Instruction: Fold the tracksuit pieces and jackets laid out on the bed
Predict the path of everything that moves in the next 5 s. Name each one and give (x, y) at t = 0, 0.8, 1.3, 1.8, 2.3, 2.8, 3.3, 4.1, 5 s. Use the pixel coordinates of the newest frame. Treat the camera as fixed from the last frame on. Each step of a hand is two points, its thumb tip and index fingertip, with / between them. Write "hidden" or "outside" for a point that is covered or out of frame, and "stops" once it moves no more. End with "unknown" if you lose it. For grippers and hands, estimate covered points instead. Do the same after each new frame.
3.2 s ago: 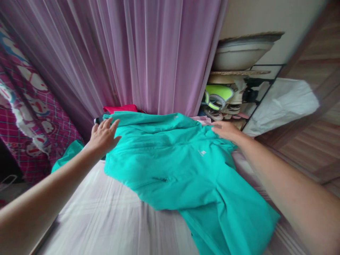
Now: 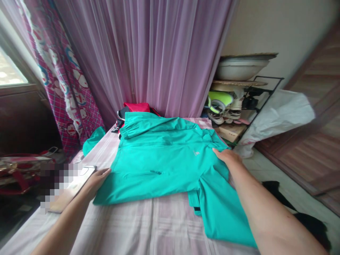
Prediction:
left hand: (111, 168)/(113, 170) (117, 167)/(114, 161) (139, 187)/(139, 175) (144, 197)/(146, 180) (149, 165)/(147, 156) (148, 166)/(146, 157) (132, 161)/(128, 155) stops
right hand: (212, 149)/(219, 154) (222, 158)/(225, 164) (244, 203)/(253, 203) (254, 233)/(263, 222) (165, 161)/(165, 150) (207, 155)/(212, 151) (207, 154)/(212, 151) (200, 157)/(201, 150) (197, 163)/(200, 156)

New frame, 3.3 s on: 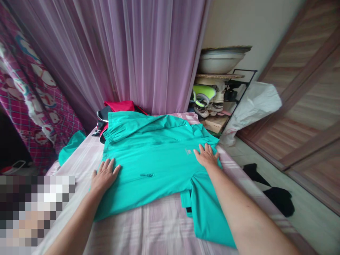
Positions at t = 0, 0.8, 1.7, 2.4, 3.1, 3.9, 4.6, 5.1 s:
turquoise zip jacket: (158, 157) (157, 158) (159, 158) (160, 159) (159, 158) (161, 165) (160, 166) (158, 165)
left hand: (118, 166)/(113, 160) (119, 166)/(113, 160) (120, 168)/(115, 161) (104, 169)/(98, 172) (100, 171)/(96, 175) (92, 182)/(91, 175) (142, 170)/(139, 161) (116, 171)/(111, 162)
right hand: (196, 149)/(200, 145) (189, 152)/(190, 145) (187, 159)/(189, 152) (187, 161)/(190, 154) (204, 165)/(208, 159) (217, 168)/(221, 164) (179, 165)/(180, 156) (161, 164)/(162, 152)

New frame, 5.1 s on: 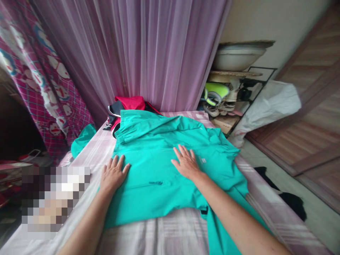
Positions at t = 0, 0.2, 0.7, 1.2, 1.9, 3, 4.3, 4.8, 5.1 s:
left hand: (128, 165)/(123, 156) (127, 165)/(122, 156) (127, 165)/(122, 156) (128, 164)/(123, 156) (148, 168)/(143, 160) (129, 189)/(126, 176) (95, 220)/(87, 229) (96, 214)/(87, 219) (138, 192)/(136, 179)
right hand: (172, 160)/(173, 148) (169, 156)/(169, 146) (189, 144)/(191, 138) (187, 144)/(189, 140) (207, 163)/(207, 155) (170, 183)/(169, 170) (173, 185)/(171, 174) unknown

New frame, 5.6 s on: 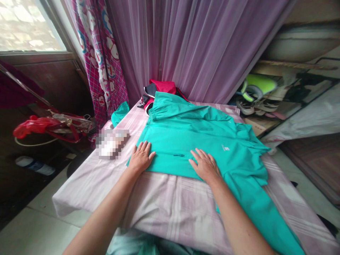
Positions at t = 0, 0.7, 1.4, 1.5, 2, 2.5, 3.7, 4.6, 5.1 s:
left hand: (154, 153)/(150, 144) (153, 153)/(151, 143) (153, 151)/(151, 142) (153, 151)/(151, 142) (152, 152)/(150, 142) (154, 152)/(151, 142) (149, 123)/(145, 125) (151, 119)/(146, 113) (163, 116)/(160, 115)
right hand: (191, 159)/(190, 152) (203, 149)/(203, 141) (244, 153)/(248, 151) (245, 154)/(248, 152) (240, 149)/(245, 145) (216, 147)/(219, 142) (210, 149)/(216, 144) (208, 147)/(211, 141) (208, 147)/(210, 142)

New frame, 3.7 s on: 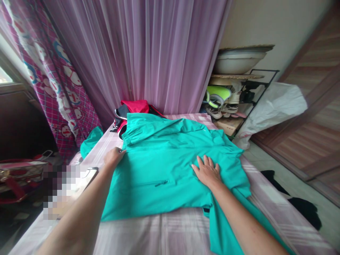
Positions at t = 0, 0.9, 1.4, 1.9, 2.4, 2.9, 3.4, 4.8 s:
left hand: (125, 150)/(121, 152) (126, 146)/(120, 139) (138, 141)/(136, 140) (141, 82)/(136, 78) (141, 162)/(141, 154) (138, 161)/(135, 152) stops
right hand: (194, 165)/(199, 157) (191, 163)/(193, 156) (191, 164)/(193, 156) (190, 163)/(192, 156) (190, 163)/(192, 155) (166, 157)/(167, 149) (213, 155)/(216, 150) (162, 156)/(164, 147)

